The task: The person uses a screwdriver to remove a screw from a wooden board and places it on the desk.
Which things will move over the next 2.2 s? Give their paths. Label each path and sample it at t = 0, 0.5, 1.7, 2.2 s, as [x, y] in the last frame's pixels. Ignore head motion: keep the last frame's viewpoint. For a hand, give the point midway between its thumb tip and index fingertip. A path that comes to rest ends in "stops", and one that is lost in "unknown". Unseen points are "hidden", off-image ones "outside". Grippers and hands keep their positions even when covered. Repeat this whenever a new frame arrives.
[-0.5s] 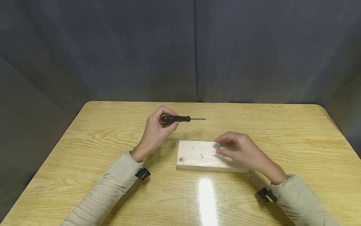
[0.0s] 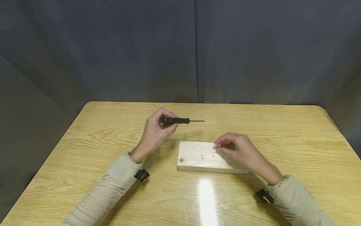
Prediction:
small metal screw: [219, 146] [219, 145] [236, 136] hidden
right hand: [215, 146] [216, 144] [230, 137] unknown

